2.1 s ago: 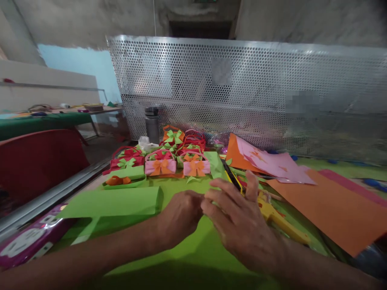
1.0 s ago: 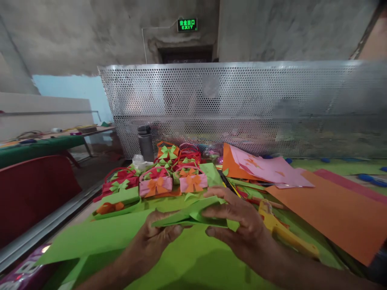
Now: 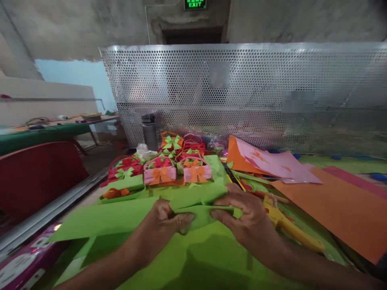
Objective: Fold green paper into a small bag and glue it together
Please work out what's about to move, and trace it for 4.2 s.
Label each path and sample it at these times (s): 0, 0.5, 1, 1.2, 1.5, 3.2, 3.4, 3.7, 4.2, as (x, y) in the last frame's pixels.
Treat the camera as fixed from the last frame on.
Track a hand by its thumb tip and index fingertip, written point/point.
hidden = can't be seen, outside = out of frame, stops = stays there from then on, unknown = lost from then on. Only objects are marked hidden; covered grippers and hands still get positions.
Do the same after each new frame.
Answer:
folded green paper bag: (198, 204) (200, 205) (196, 202) (193, 197) (194, 203) (186, 194) stops
left hand: (197, 219)/(193, 227) (198, 218)/(199, 214) (196, 214)/(198, 203) unknown
right hand: (212, 211)/(213, 213) (214, 210)/(211, 212) (210, 214)/(213, 213) (213, 215)/(219, 205) (221, 210)/(225, 204) (215, 210)/(219, 205) (216, 210)/(218, 204) (218, 207)/(219, 210) (220, 207)/(220, 213)

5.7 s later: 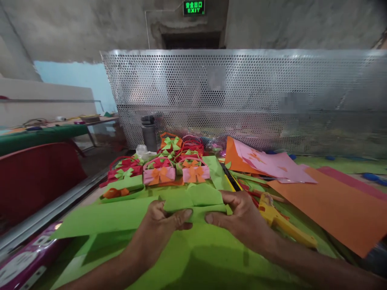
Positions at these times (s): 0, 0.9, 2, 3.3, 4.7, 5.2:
folded green paper bag: (197, 204) (198, 210) (196, 211) (202, 205) (200, 222) (200, 223)
left hand: (193, 211)/(194, 205) (203, 220)/(200, 216) (200, 208)/(189, 208) (197, 212)/(196, 216) (195, 225)/(205, 218) (195, 217)/(203, 219)
right hand: (205, 218)/(209, 219) (204, 225)/(211, 231) (207, 211)/(224, 221) (211, 201)/(208, 201) (212, 220)/(214, 227) (213, 220)/(213, 225)

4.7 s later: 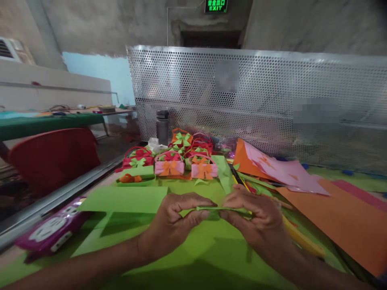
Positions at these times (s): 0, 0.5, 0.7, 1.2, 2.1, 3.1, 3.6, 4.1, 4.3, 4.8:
folded green paper bag: (212, 212) (211, 213) (213, 213) (212, 216) (212, 215) (206, 207) (207, 213) (210, 216) (210, 218) (210, 228)
left hand: (208, 214)/(217, 209) (207, 207)/(213, 210) (205, 208)/(208, 207) (210, 216)/(215, 219) (207, 213)/(208, 223) (202, 209)/(203, 206) (204, 208)/(203, 212) (204, 208)/(199, 218) (206, 206)/(204, 216) (204, 211)/(203, 215)
right hand: (222, 212)/(224, 218) (223, 212)/(223, 216) (222, 210)/(223, 217) (217, 216)/(219, 224) (218, 214)/(220, 224) (221, 212)/(223, 208) (219, 214)/(223, 217) (220, 215)/(219, 218) (220, 216)/(222, 222) (222, 223)/(225, 230)

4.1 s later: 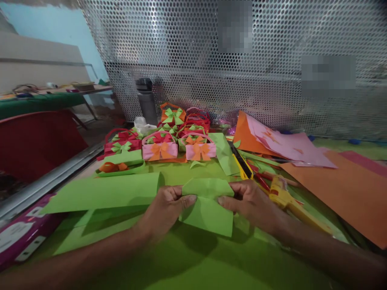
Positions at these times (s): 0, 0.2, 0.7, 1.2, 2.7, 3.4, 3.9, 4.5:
folded green paper bag: (207, 205) (207, 208) (208, 216) (213, 220) (215, 232) (206, 228) (203, 229) (212, 231)
left hand: (200, 198)/(194, 208) (201, 196)/(200, 205) (200, 200)/(200, 202) (220, 275)/(213, 227) (206, 254)/(209, 234) (204, 252)/(208, 231) (198, 256)/(196, 254) outside/(212, 235)
right hand: (218, 204)/(218, 207) (218, 204)/(221, 210) (221, 210)/(224, 217) (224, 214)/(234, 215) (219, 216)/(212, 222) (225, 222)/(215, 226) (219, 226)/(214, 235) (229, 234)/(222, 239)

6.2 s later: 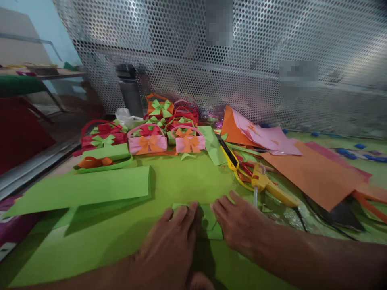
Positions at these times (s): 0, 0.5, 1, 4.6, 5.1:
folded green paper bag: (204, 222) (202, 223) (199, 222) (191, 215) (193, 226)
left hand: (212, 273)/(200, 220) outside/(195, 214) (220, 286)/(195, 222) (177, 198)/(174, 194) (191, 216)/(190, 204)
right hand: (227, 225)/(224, 229) (201, 206)/(206, 212) (192, 207)/(206, 208) (223, 226)/(210, 219) (223, 229)/(216, 223)

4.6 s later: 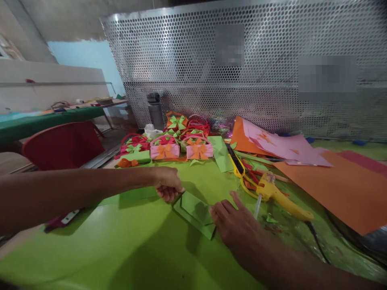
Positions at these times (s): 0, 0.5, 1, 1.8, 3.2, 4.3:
folded green paper bag: (195, 214) (194, 223) (197, 227) (197, 176) (209, 166) (209, 168)
left hand: (184, 197)/(182, 194) (193, 213)/(193, 203) (193, 225)/(193, 213) (194, 173)/(194, 174) (190, 163)/(196, 155) (195, 171)/(187, 159)
right hand: (223, 229)/(212, 221) (222, 231)/(217, 225) (215, 230)/(213, 221) (207, 177)/(214, 187) (227, 153)/(233, 170) (226, 157)/(237, 173)

